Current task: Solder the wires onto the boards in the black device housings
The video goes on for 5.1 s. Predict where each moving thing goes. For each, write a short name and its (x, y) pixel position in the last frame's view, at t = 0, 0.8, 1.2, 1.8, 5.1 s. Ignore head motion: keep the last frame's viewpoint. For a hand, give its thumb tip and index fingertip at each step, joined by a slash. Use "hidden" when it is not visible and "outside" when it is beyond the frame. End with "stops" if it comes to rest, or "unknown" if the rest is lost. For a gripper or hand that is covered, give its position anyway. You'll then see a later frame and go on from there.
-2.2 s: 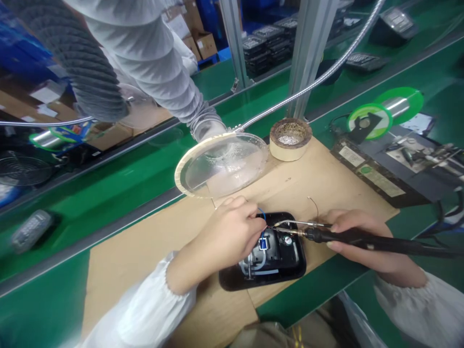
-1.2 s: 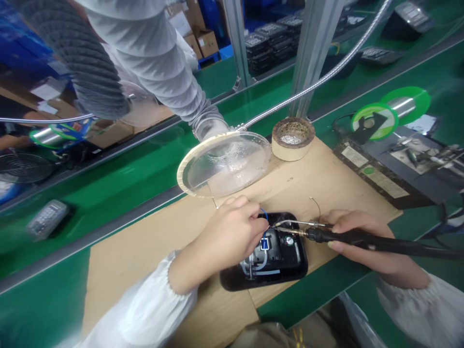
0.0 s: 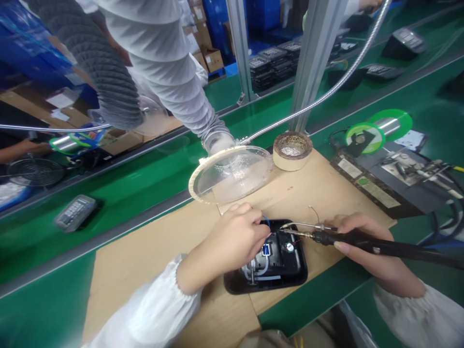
black soldering iron: (352, 242) (356, 240) (345, 203) (331, 178) hidden
black device housing with wires: (266, 258) (266, 258) (266, 252) (265, 250) (276, 104)
left hand: (268, 233)/(263, 240) (267, 233)/(262, 241) (261, 227)/(255, 235) (249, 228)/(254, 230) (76, 205)/(62, 206)
right hand: (333, 241)/(341, 234) (337, 239)/(343, 233) (333, 203)/(335, 193) (318, 177)/(316, 171) unknown

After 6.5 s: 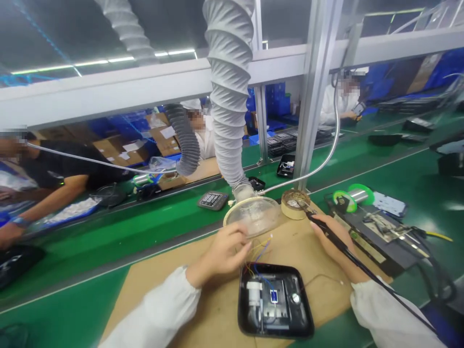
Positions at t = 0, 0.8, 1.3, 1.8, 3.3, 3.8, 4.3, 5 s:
black soldering iron: (323, 228) (324, 229) (334, 231) (330, 234) hidden hidden hidden (330, 236)
black device housing with wires: (275, 301) (275, 301) (275, 301) (275, 302) (288, 310) (284, 312) (280, 313) (279, 307)
left hand: (247, 241)/(243, 247) (274, 232)/(278, 237) (256, 242)/(261, 238) (279, 275)/(266, 258) (254, 256)/(265, 251) unknown

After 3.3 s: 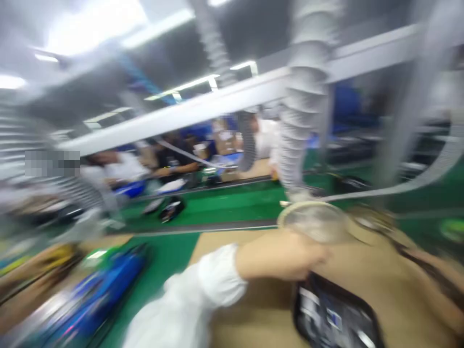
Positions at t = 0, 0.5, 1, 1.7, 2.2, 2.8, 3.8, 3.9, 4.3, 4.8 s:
black soldering iron: hidden hidden hidden (392, 256) (395, 258) (396, 256) (372, 299) (369, 304) (355, 328) (385, 298)
black device housing with wires: (336, 317) (330, 318) (325, 319) (320, 315) (320, 315) (320, 315) (316, 313) (316, 313) (310, 300) (312, 273)

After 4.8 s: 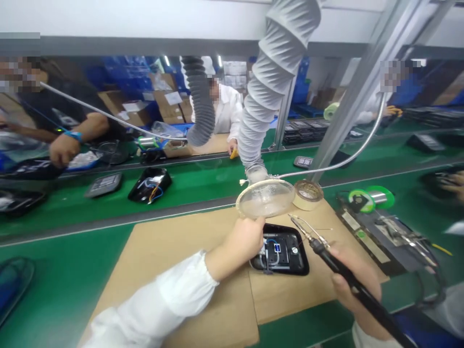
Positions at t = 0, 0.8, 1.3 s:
black soldering iron: (338, 267) (327, 237) (313, 226)
black device housing with wires: (279, 250) (274, 237) (274, 237)
right hand: (332, 268)/(326, 251) (320, 237)/(321, 232) (306, 228)/(305, 223)

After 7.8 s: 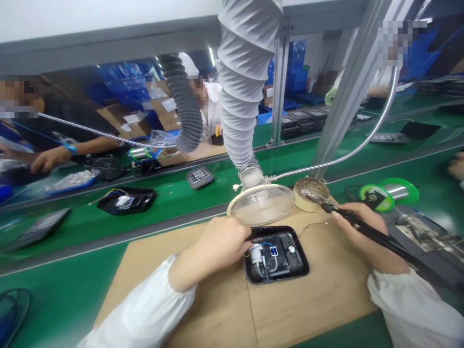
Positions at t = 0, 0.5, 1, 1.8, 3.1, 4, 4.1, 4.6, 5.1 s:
black soldering iron: (351, 219) (349, 218) (350, 218) (349, 220) (360, 221) (341, 241) (337, 241) (330, 242) (328, 241)
black device housing with wires: (275, 254) (275, 254) (275, 254) (275, 256) (294, 247) (272, 260) stops
left hand: (248, 241)/(241, 244) (247, 243)/(243, 249) (249, 240)/(248, 248) (255, 231)/(256, 239) (288, 236)/(285, 245) (271, 231)/(269, 239) (270, 232)/(268, 241) stops
right hand: (334, 212)/(338, 208) (334, 213)/(338, 208) (334, 213)/(337, 208) (334, 213)/(337, 209) (336, 210)/(335, 201) (327, 246)/(327, 234) (323, 247)/(321, 235) (318, 245)/(317, 240) (315, 244)/(312, 237)

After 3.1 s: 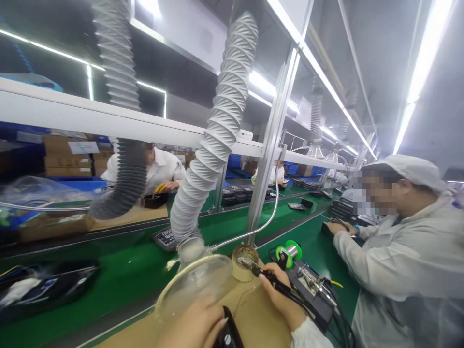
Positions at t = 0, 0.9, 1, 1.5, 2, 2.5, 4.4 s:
black soldering iron: (273, 279) (265, 306) (262, 307) (257, 311) (256, 310) (255, 310) (266, 298)
black device housing with wires: (228, 333) outside stops
left hand: (223, 319)/(219, 337) (204, 321)/(200, 339) (203, 324)/(199, 342) (201, 329)/(198, 344) stops
right hand: (258, 273)/(258, 265) (256, 317)/(255, 302) (254, 321)/(250, 305) (249, 321)/(248, 313) (247, 320)/(244, 311) (247, 322)/(244, 313) (260, 304)/(259, 294)

